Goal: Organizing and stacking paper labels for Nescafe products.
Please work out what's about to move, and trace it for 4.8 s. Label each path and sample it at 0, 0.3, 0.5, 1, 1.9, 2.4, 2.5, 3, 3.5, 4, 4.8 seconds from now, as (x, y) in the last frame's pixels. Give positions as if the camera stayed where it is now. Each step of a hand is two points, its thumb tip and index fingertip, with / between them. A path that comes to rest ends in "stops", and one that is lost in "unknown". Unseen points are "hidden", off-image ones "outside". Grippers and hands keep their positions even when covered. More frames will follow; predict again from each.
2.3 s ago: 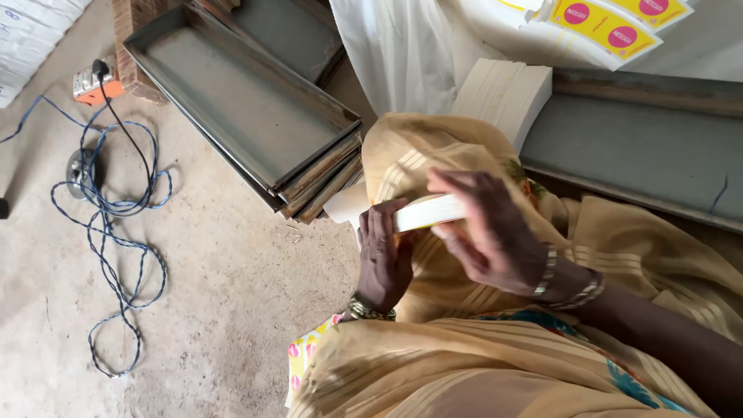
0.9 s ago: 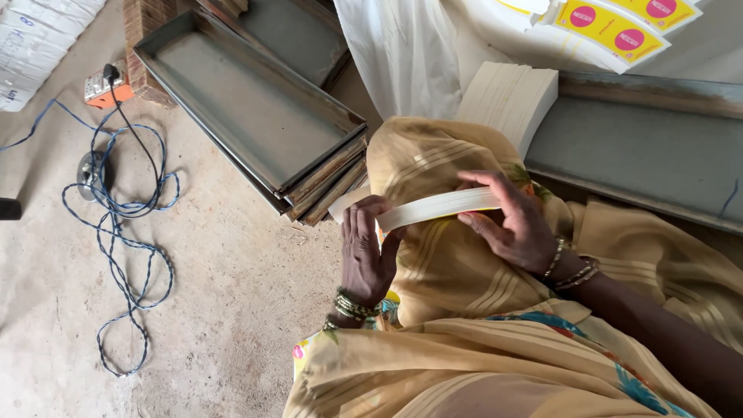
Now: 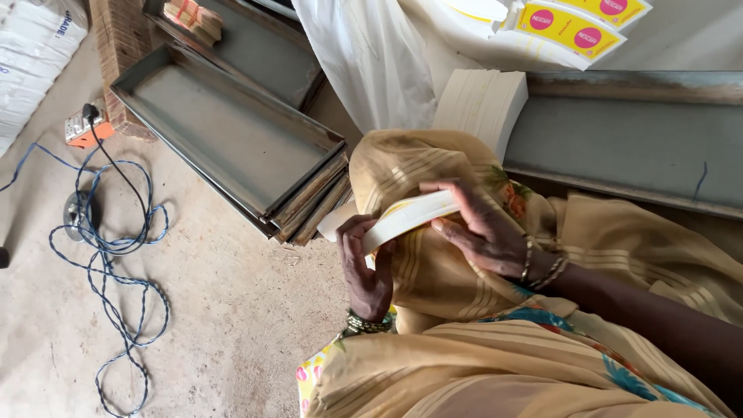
curved bundle of Nescafe labels: (411, 215) (410, 222) (406, 217) (464, 155) (525, 123) (524, 120) (527, 117) (520, 128) hidden hidden hidden
left hand: (391, 242)/(373, 223) (392, 240)/(380, 211) (390, 236)/(377, 198) (403, 193)/(357, 137) (487, 177)/(478, 158) (477, 183)/(471, 171) (473, 185)/(475, 171) (413, 2)/(407, 18) (346, 32)/(346, 30) (341, 35)/(340, 28) outside
right hand: (436, 229)/(423, 190) (430, 237)/(412, 179) (433, 226)/(405, 174) (494, 198)/(506, 179) (492, 163)/(532, 126) (489, 169)/(533, 114) (492, 167)/(534, 113) (492, 170)/(531, 111) outside outside outside

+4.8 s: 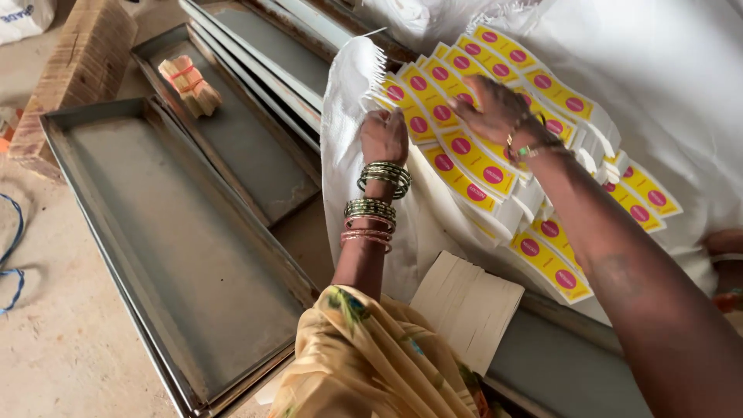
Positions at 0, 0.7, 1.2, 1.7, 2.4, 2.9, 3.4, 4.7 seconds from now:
left hand: (396, 109)/(389, 118) (432, 75)/(419, 58) (415, 57)/(404, 56) (372, 107)/(360, 102) (372, 89)/(362, 104) (412, 77)/(387, 76) (415, 77)/(395, 76) (447, 56)/(404, 59)
right hand: (451, 104)/(467, 78) (474, 132)/(482, 110) (475, 133)/(484, 111) (480, 135)/(486, 115) (478, 137)/(482, 118) (481, 139)/(487, 120) stops

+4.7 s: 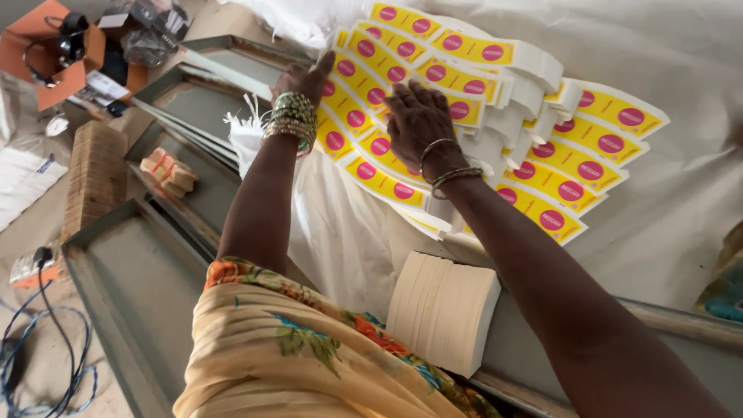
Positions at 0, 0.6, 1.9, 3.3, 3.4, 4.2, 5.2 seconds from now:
left hand: (334, 53)/(307, 71) (319, 37)/(310, 54) (341, 111)/(316, 85) (336, 98)/(311, 79) (335, 100)/(313, 83) (326, 65)/(315, 92) (335, 59)/(326, 75)
right hand: (391, 120)/(390, 98) (394, 123)/(392, 100) (390, 135)/(411, 98) (391, 143)/(413, 103) (390, 143)/(412, 103) (393, 139)/(416, 99) (396, 142)/(416, 102)

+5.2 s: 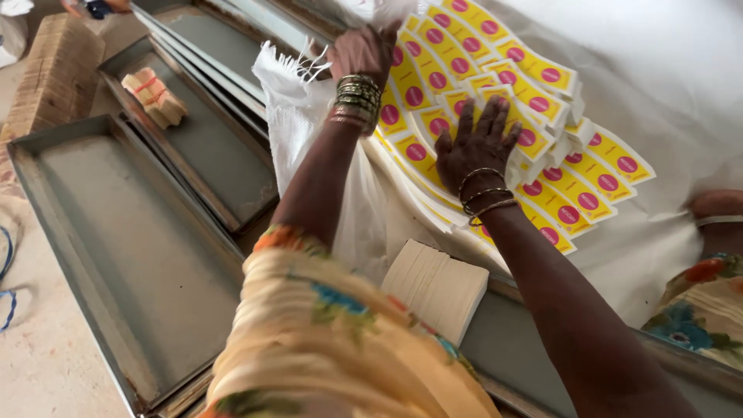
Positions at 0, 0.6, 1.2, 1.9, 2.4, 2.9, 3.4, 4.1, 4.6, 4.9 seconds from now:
bundle of yellow and pink Nescafe labels: (395, 87) (391, 78) (378, 122) outside outside outside (439, 365) outside outside outside
left hand: (405, 31)/(386, 44) (397, 30)/(380, 53) (330, 73)/(329, 62) (457, 352)/(480, 330) outside/(564, 405) outside (432, 338)/(438, 339) outside outside outside
right hand: (444, 134)/(474, 101) (457, 133)/(487, 97) (465, 156)/(492, 112) outside outside outside outside outside outside outside

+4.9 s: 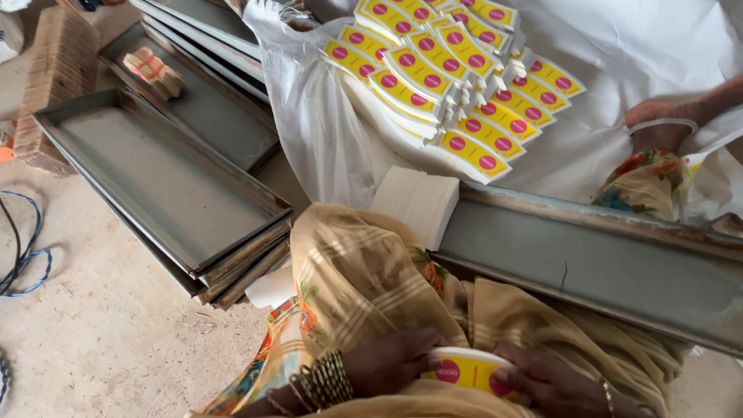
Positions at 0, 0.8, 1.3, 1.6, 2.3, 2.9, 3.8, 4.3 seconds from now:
bundle of yellow and pink Nescafe labels: (474, 370) (531, 256) (539, 253) (531, 254) (544, 248) stops
left hand: (438, 362)/(444, 350) (490, 260)/(503, 233) (505, 258)/(507, 238) (507, 258)/(513, 232) (533, 252)/(543, 229) (540, 252)/(550, 225) (501, 252)/(510, 234) (506, 254)/(513, 232)
right hand: (500, 372)/(493, 369) (558, 274)/(551, 240) (559, 268)/(565, 244) (552, 275)/(555, 234) (552, 268)/(559, 251) (542, 268)/(554, 253) (645, 253)/(658, 228) (616, 244)/(600, 225)

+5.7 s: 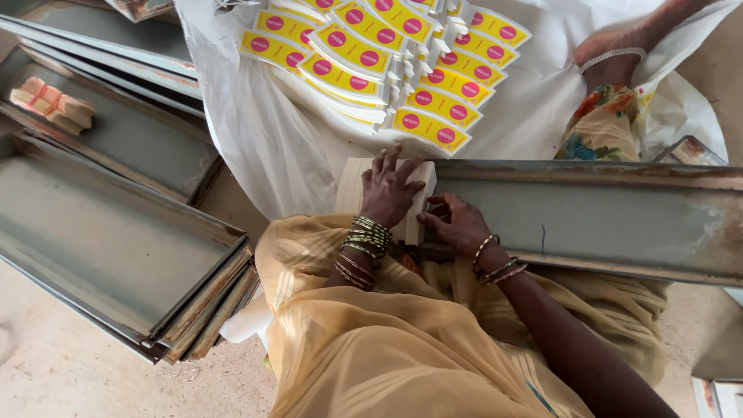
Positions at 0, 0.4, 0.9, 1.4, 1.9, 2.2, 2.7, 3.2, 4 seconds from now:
left hand: (422, 185)/(419, 157) (414, 189)/(417, 155) (416, 182)/(419, 158) (412, 164)/(396, 137) (280, 110)/(282, 108) (272, 113)/(276, 111) (291, 113)/(291, 107) (310, 90)/(281, 70) (303, 103)/(268, 63)
right hand: (420, 216)/(433, 201) (421, 222)/(435, 201) (418, 231)/(433, 199) (411, 226)/(427, 191) (345, 96)/(353, 52) (324, 108)/(322, 49) (375, 9)/outside (387, 13)/(397, 15) (327, 91)/(328, 28)

